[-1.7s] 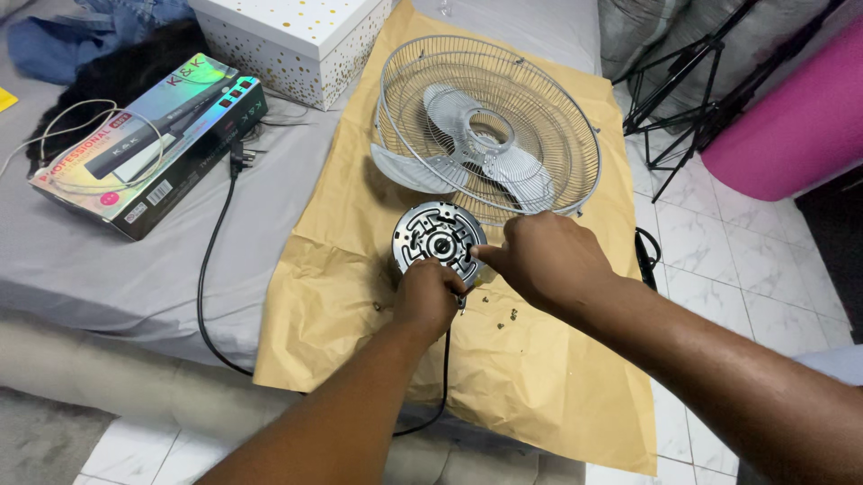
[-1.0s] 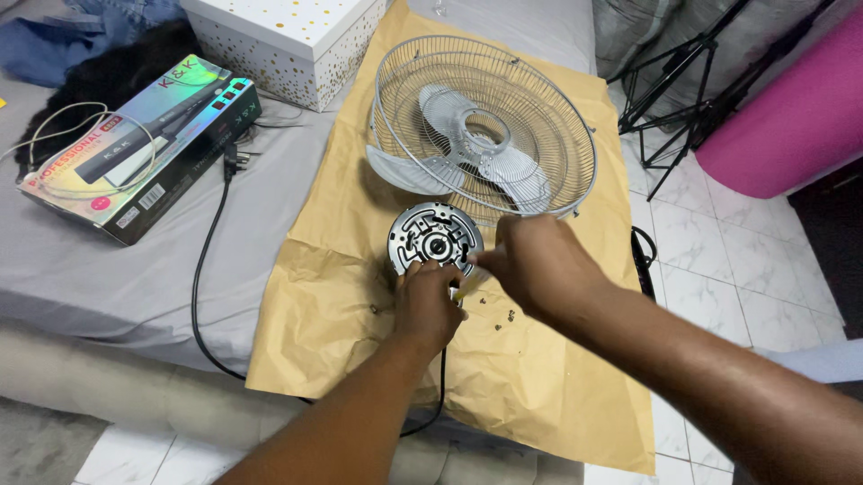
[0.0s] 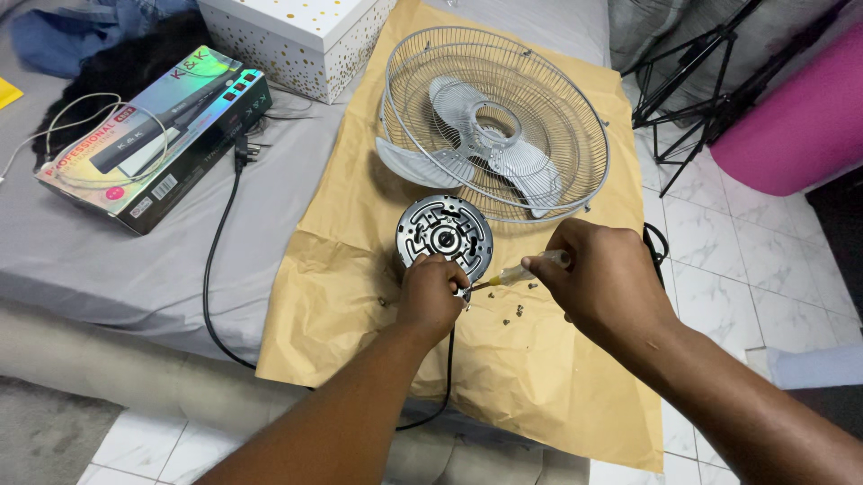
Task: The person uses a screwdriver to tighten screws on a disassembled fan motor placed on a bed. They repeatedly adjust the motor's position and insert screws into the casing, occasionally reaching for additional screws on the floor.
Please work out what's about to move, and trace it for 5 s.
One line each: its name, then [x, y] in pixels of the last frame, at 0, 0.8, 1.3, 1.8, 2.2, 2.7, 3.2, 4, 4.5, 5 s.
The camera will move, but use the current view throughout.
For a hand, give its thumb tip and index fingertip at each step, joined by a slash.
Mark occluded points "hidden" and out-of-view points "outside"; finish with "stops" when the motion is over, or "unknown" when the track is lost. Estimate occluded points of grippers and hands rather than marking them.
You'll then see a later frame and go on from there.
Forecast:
yellow and clear screwdriver: [512, 275] [515, 275] [513, 273] [499, 272] [491, 272] [507, 269] [502, 264] [498, 272] [495, 276] [497, 281]
left hand: [462, 304]/[465, 287] [461, 304]/[465, 286] [463, 304]/[465, 287] [463, 301]/[468, 287] [477, 294]/[472, 284] [475, 301]/[466, 272] [475, 296]/[469, 290] [470, 295]/[474, 295] stops
right hand: [529, 261]/[556, 269] [528, 263]/[558, 271] [523, 263]/[550, 269] [490, 241]/[545, 283] [496, 234]/[502, 235] [498, 262]/[536, 265] [492, 260]/[504, 242] [486, 262]/[518, 278] [495, 280]/[520, 274] [525, 311]/[498, 280]

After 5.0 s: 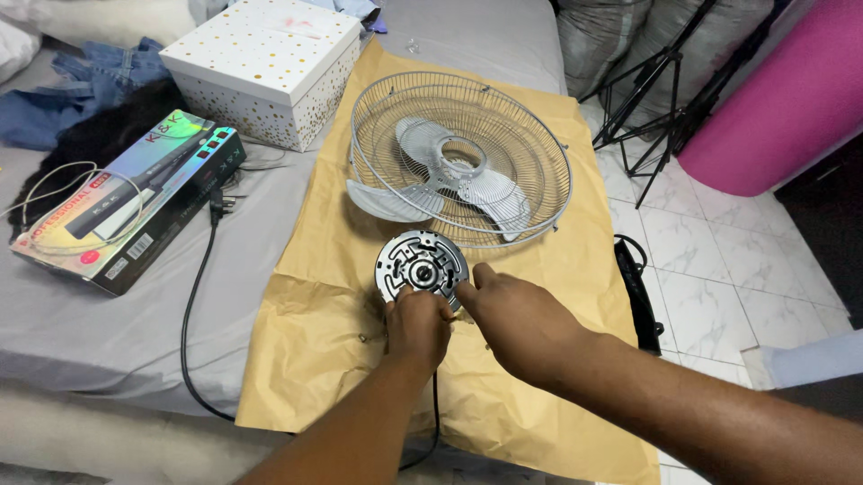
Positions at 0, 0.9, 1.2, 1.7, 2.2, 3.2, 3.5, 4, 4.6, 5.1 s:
black fan motor with cord: [421, 272] [416, 282] [415, 286] [422, 291] [419, 286] [428, 276] [445, 276] [440, 277] [428, 268] [427, 271]
yellow and clear screwdriver: [468, 304] [472, 312] [472, 316] [479, 318] [478, 321] [486, 318] [505, 325] [542, 310] [433, 266] [430, 257]
left hand: [447, 326]/[450, 324] [402, 369]/[386, 373] [439, 360]/[445, 377] [430, 357]/[438, 382] [441, 354]/[453, 377] [397, 339]/[419, 341] [421, 317]/[419, 313] [390, 323]/[409, 329] [390, 315]/[406, 321] [409, 305]/[409, 316]
right hand: [497, 331]/[470, 303] [469, 319]/[501, 312] [478, 315]/[490, 302] [484, 318]/[488, 313] [487, 318]/[492, 313] [500, 315]/[505, 310] [513, 325]/[515, 319] [568, 299]/[573, 310] [440, 277]/[459, 271] [443, 267]/[460, 271]

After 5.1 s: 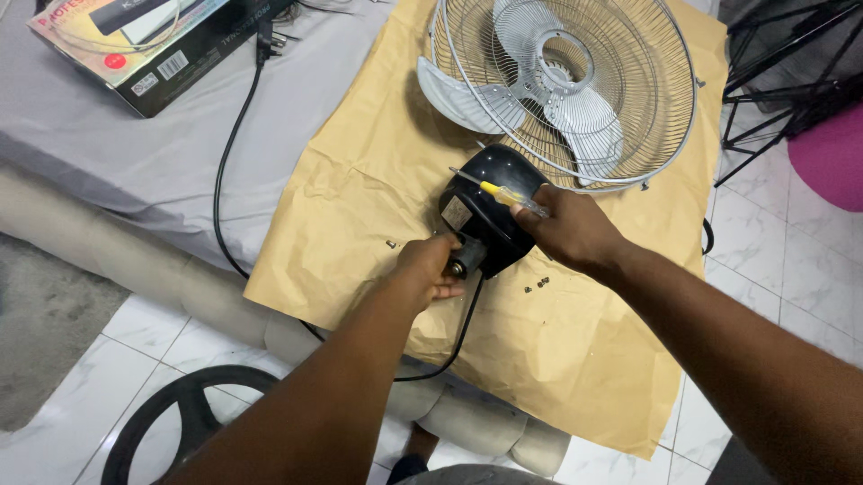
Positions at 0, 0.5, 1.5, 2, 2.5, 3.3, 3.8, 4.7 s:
black fan motor with cord: [494, 210] [492, 212] [488, 213] [489, 214] [485, 212] [502, 234] [523, 217] [492, 214]
yellow and clear screwdriver: [504, 195] [502, 197] [498, 198] [495, 196] [490, 199] [609, 242] [468, 194] [556, 303]
left hand: [459, 240]/[455, 251] [485, 273]/[461, 266] [482, 254]/[459, 251] [477, 246]/[452, 249] [468, 239]/[471, 251] [466, 273]/[485, 280] [443, 260]/[468, 272] [490, 206]/[448, 216]
right hand: [518, 212]/[534, 222] [515, 213]/[536, 221] [511, 212]/[529, 215] [508, 210]/[527, 219] [502, 215]/[520, 220] [620, 266]/[601, 279] [483, 221]/[480, 236] [552, 313]/[571, 319]

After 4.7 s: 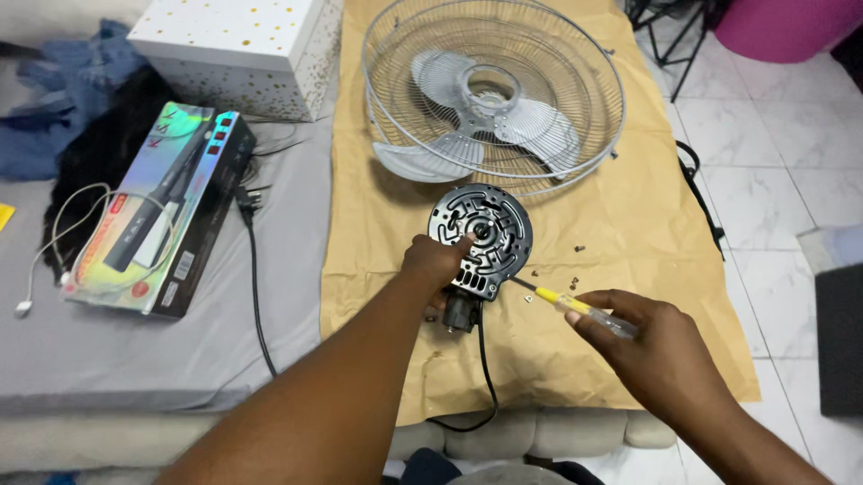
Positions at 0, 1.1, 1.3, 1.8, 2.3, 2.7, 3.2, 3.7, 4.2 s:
yellow and clear screwdriver: [569, 304] [551, 296] [550, 284] [558, 306] [537, 296] [551, 308] [549, 303] [548, 306] [560, 301]
left hand: [473, 238]/[443, 259] [481, 235]/[455, 254] [483, 238]/[453, 252] [484, 241]/[446, 252] [483, 243]/[449, 254] [483, 242]/[449, 254] [485, 241]/[446, 254] [484, 244]/[447, 258] [487, 249]/[443, 257]
right hand: [570, 318]/[589, 309] [553, 305]/[572, 295] [571, 297]/[562, 276] [571, 287]/[566, 318] [561, 315]/[576, 321] [567, 322]/[567, 300] [565, 319]/[563, 296] [565, 325]/[564, 303] [587, 289]/[584, 306]

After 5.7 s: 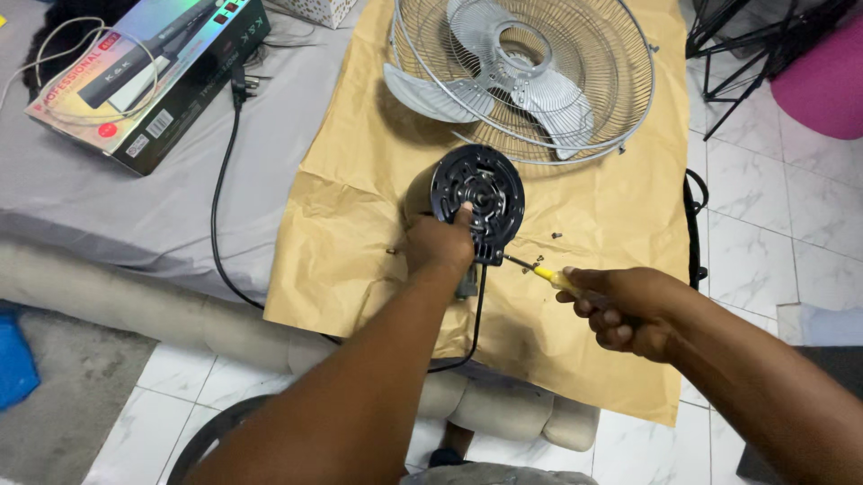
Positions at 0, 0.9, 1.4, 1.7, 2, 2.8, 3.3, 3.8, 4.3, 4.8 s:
black fan motor with cord: [475, 206] [472, 205] [471, 197] [471, 197] [471, 197] [473, 192] [551, 195] [597, 258] [569, 244] [520, 219]
yellow and clear screwdriver: [554, 278] [528, 214] [551, 220] [593, 238] [562, 280] [508, 259] [589, 278] [628, 366] [606, 342] [561, 306]
left hand: [471, 207]/[431, 220] [425, 231]/[420, 242] [434, 231]/[437, 240] [413, 245]/[415, 251] [426, 260]/[426, 261] [463, 172]/[463, 189] [549, 183]/[529, 133] [483, 216]/[481, 203] [434, 235]/[442, 235] [382, 217]/[388, 220]
right hand: [569, 273]/[566, 299] [514, 223]/[513, 235] [532, 237]/[540, 246] [576, 252]/[569, 253] [538, 279]/[520, 285] [482, 260]/[477, 252] [564, 283]/[559, 268] [614, 357]/[597, 344] [590, 334]/[590, 316] [539, 301]/[541, 283]

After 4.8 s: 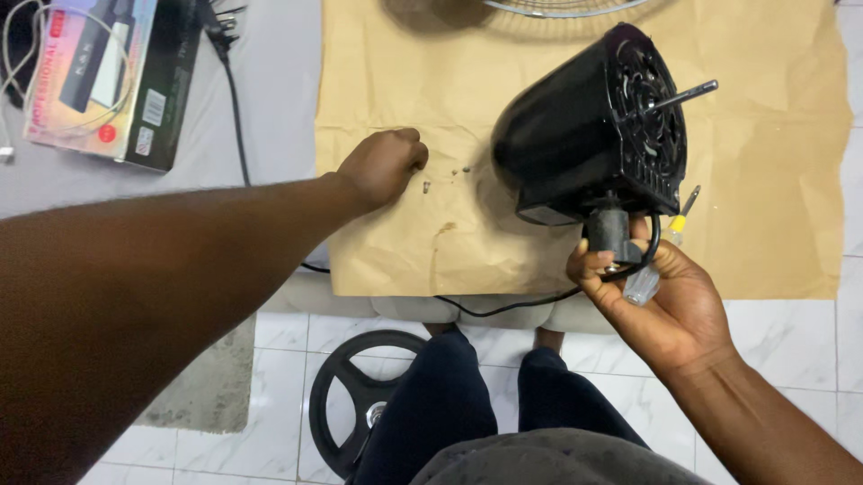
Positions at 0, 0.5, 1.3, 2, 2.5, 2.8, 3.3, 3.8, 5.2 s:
black fan motor with cord: [593, 135] [549, 107] [529, 143] [551, 156] [558, 151] [552, 162] [556, 165] [566, 151] [556, 155]
yellow and clear screwdriver: [670, 241] [637, 194] [631, 205] [759, 213] [741, 222] [654, 233] [647, 239] [699, 208] [679, 247]
left hand: [409, 167]/[417, 168] [459, 182]/[453, 159] [410, 128]/[407, 131] [483, 213]/[489, 209] [504, 203]/[503, 198] [508, 213]/[503, 213] [516, 219]/[509, 215] [528, 215]/[523, 196] [525, 219]/[521, 201]
right hand: [637, 240]/[635, 212] [603, 189]/[604, 163] [586, 226]/[572, 194] [750, 277]/[707, 252] [731, 292]/[695, 269] [650, 302]/[630, 285] [672, 263]/[675, 248] [734, 217]/[737, 176] [709, 259]/[670, 209]

